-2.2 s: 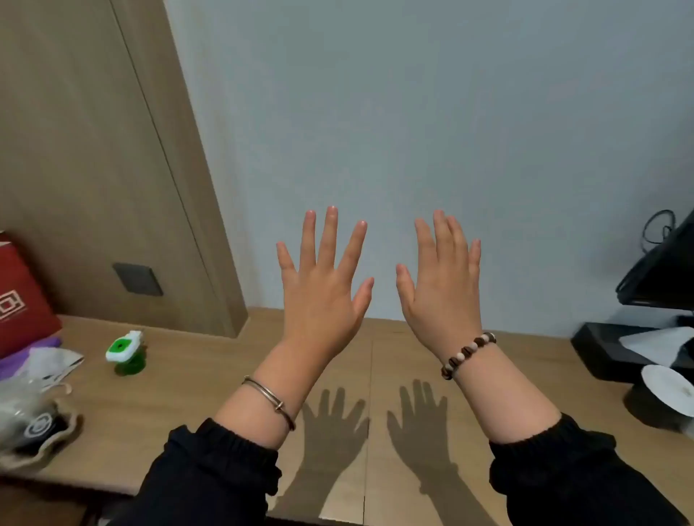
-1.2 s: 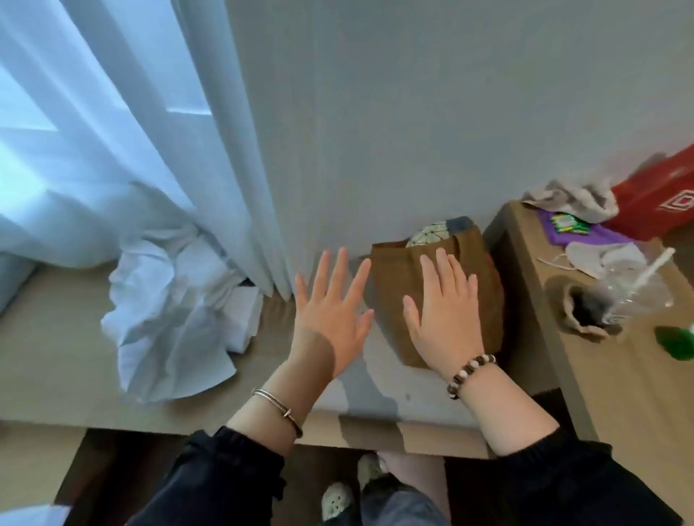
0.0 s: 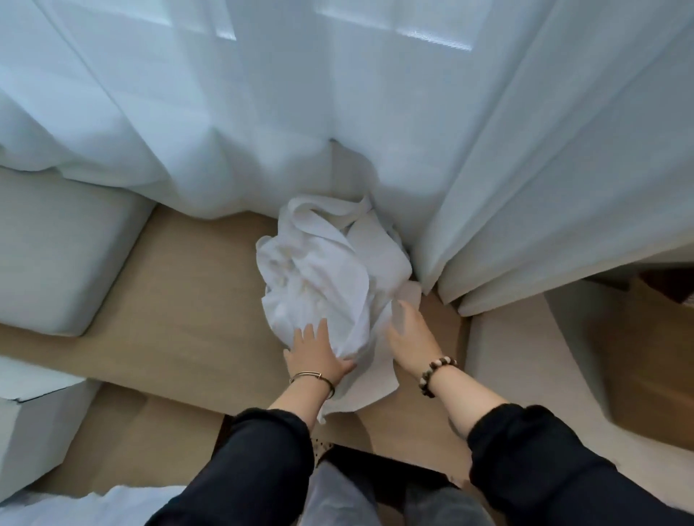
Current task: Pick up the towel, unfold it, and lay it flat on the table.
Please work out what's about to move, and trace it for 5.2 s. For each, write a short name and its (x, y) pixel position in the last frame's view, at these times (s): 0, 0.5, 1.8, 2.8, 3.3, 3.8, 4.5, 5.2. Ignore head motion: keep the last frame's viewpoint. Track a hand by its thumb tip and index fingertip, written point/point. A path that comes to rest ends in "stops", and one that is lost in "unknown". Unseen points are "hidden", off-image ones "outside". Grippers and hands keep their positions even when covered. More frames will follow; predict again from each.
white towel: (320, 277) (316, 258) (375, 206) (633, 261) outside outside hidden outside
left hand: (356, 356)/(323, 316) (328, 300)/(337, 293) (349, 158)/(355, 175) (586, 262)/(571, 270) outside outside unknown
right hand: (385, 320)/(397, 296) (362, 332)/(380, 281) (437, 218)/(440, 118) outside outside unknown

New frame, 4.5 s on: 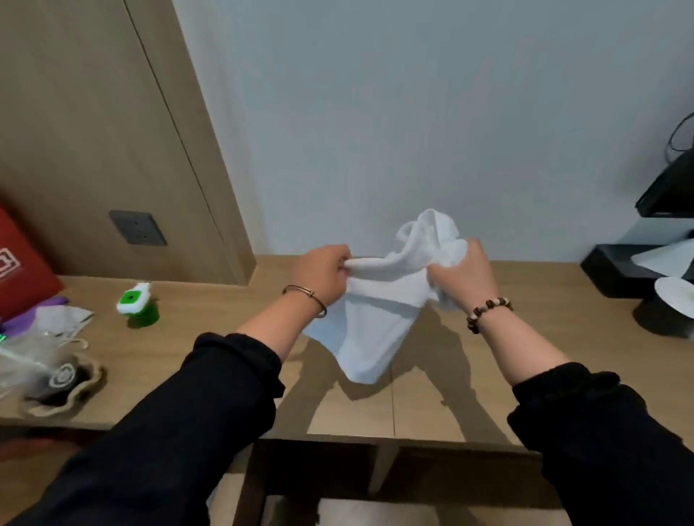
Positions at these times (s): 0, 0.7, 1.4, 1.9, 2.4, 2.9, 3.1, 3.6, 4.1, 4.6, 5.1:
white towel: (385, 293) (434, 311) (415, 296) (430, 365) (423, 369) (429, 353) (430, 348) (424, 364) (414, 361) (395, 346) (413, 365)
left hand: (339, 268)/(345, 267) (406, 349)/(395, 318) (358, 324)/(371, 304) (280, 375)/(287, 373) (362, 388)/(358, 365) (363, 391)/(359, 364) (327, 394)/(339, 365) (403, 377)/(399, 352) (407, 376)/(398, 351) (408, 375)/(396, 349) (450, 402)/(448, 372)
right hand: (437, 271)/(451, 261) (431, 344)/(434, 311) (409, 317)/(406, 298) (455, 370)/(467, 381) (422, 386)/(435, 395) (417, 334)/(416, 310) (408, 368)/(403, 344) (456, 348)/(455, 324) (479, 333)/(477, 334) (511, 299)/(528, 276) (482, 411)/(474, 377)

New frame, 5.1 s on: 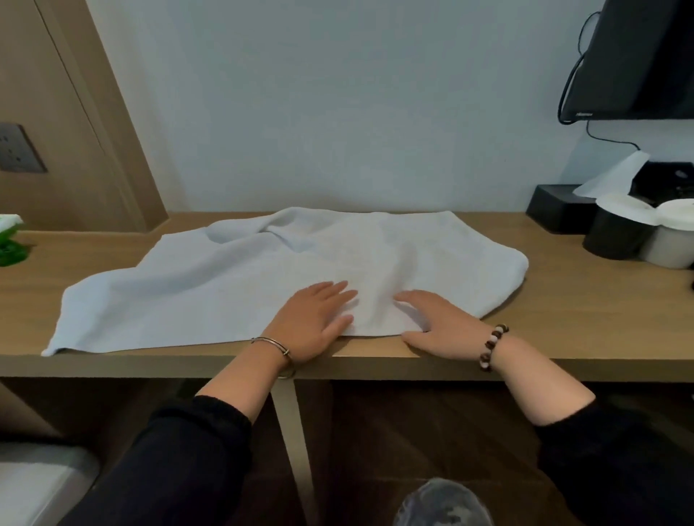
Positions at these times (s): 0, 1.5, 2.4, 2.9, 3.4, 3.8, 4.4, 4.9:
white towel: (309, 273) (333, 289) (318, 300) (330, 289) (338, 290) (333, 294) (341, 288) (362, 273)
left hand: (351, 312)/(357, 287) (291, 313)/(284, 288) (250, 253)/(239, 239) (242, 240)/(234, 231) (293, 257)/(286, 243) (354, 258)/(344, 241) (351, 258)/(346, 241) (267, 290)/(268, 271)
right hand: (398, 329)/(392, 295) (378, 277)/(379, 262) (307, 252)/(314, 238) (306, 246)/(315, 230) (372, 241)/(381, 232) (396, 242)/(394, 231) (402, 242)/(412, 230) (297, 280)/(303, 259)

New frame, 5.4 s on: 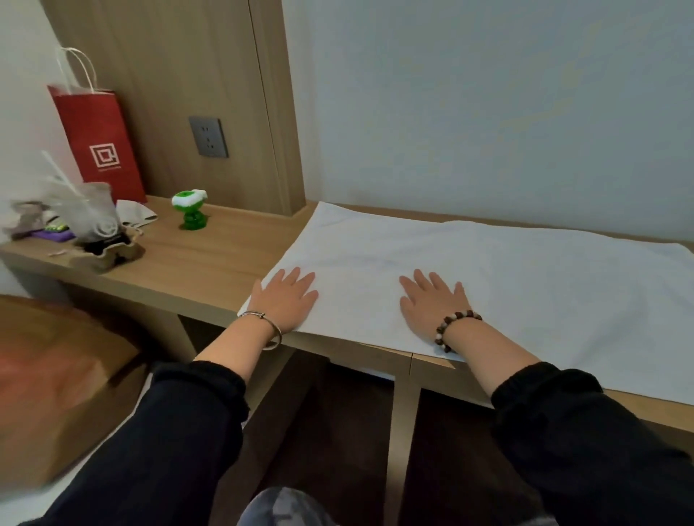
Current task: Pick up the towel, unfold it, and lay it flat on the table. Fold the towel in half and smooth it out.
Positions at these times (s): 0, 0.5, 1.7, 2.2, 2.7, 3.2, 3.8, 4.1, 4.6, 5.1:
white towel: (488, 291) (484, 290) (473, 357) (468, 350) (468, 347) (473, 322) (479, 310) (491, 323) (500, 332) (494, 294)
left hand: (311, 288)/(312, 270) (268, 287)/(259, 301) (413, 294)/(402, 277) (415, 298)/(412, 274) (376, 290)/(387, 282) (401, 251)/(414, 236) (390, 209)/(407, 201) (380, 237)/(405, 225) (414, 328)/(414, 299) (427, 285)/(422, 262)
right hand: (403, 294)/(403, 272) (405, 294)/(404, 278) (479, 297)/(492, 320) (557, 278)/(548, 279) (555, 312)/(541, 305) (546, 264)/(537, 250) (581, 213)/(564, 203) (639, 242)/(614, 220) (591, 361)/(572, 329) (550, 305)/(554, 281)

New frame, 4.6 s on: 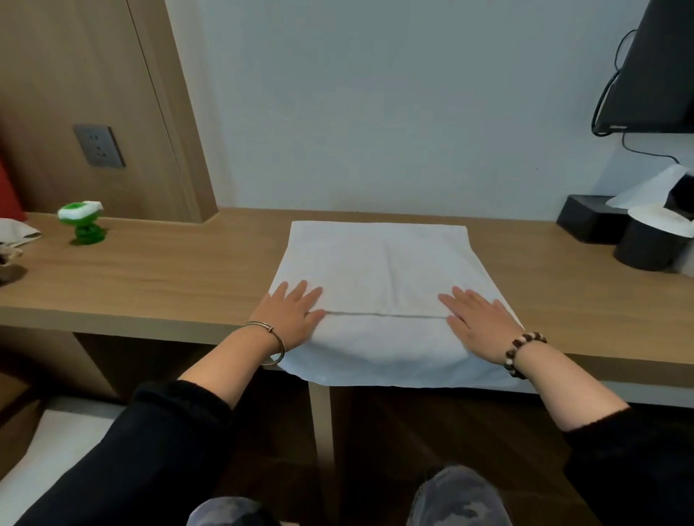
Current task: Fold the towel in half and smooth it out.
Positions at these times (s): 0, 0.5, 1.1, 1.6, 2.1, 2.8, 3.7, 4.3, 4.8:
white towel: (388, 302) (387, 274) (385, 267) (385, 271) (389, 265) (387, 268) stops
left hand: (319, 308)/(319, 285) (332, 273)/(327, 254) (296, 233)/(314, 226) (279, 287)/(294, 283) (303, 301)/(310, 292) (299, 297)/(297, 304) (277, 310)/(296, 313) (279, 315)/(278, 315) (264, 313)/(259, 320)
right hand: (452, 313)/(440, 292) (428, 277)/(432, 258) (458, 238)/(451, 247) (475, 283)/(465, 279) (475, 304)/(465, 292) (498, 299)/(496, 311) (369, 314)/(366, 308) (368, 320)/(367, 325) (378, 317)/(372, 324)

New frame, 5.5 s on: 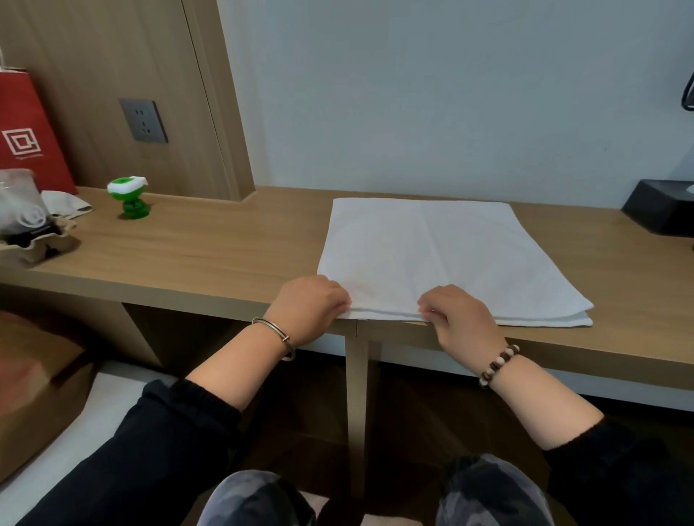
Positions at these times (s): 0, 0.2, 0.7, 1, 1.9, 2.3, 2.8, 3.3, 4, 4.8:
white towel: (436, 257) (439, 259) (434, 258) (440, 245) (435, 242) (436, 243) (423, 245) (424, 245) (428, 246) (435, 252)
left hand: (348, 294)/(349, 300) (339, 297)/(338, 300) (352, 321)/(341, 318) (354, 284)/(353, 281) (415, 283)/(415, 286) (396, 283)/(402, 288) (434, 288)/(437, 268) (440, 294)/(438, 272) (452, 287)/(444, 295) (436, 288)/(414, 262)
right hand: (432, 311)/(424, 317) (431, 309)/(425, 315) (435, 307)/(427, 312) (427, 272)/(420, 280) (449, 281)/(440, 282) (492, 289)/(489, 295) (509, 299)/(484, 290) (537, 313)/(528, 320) (534, 305)/(535, 306) (507, 263)/(498, 261)

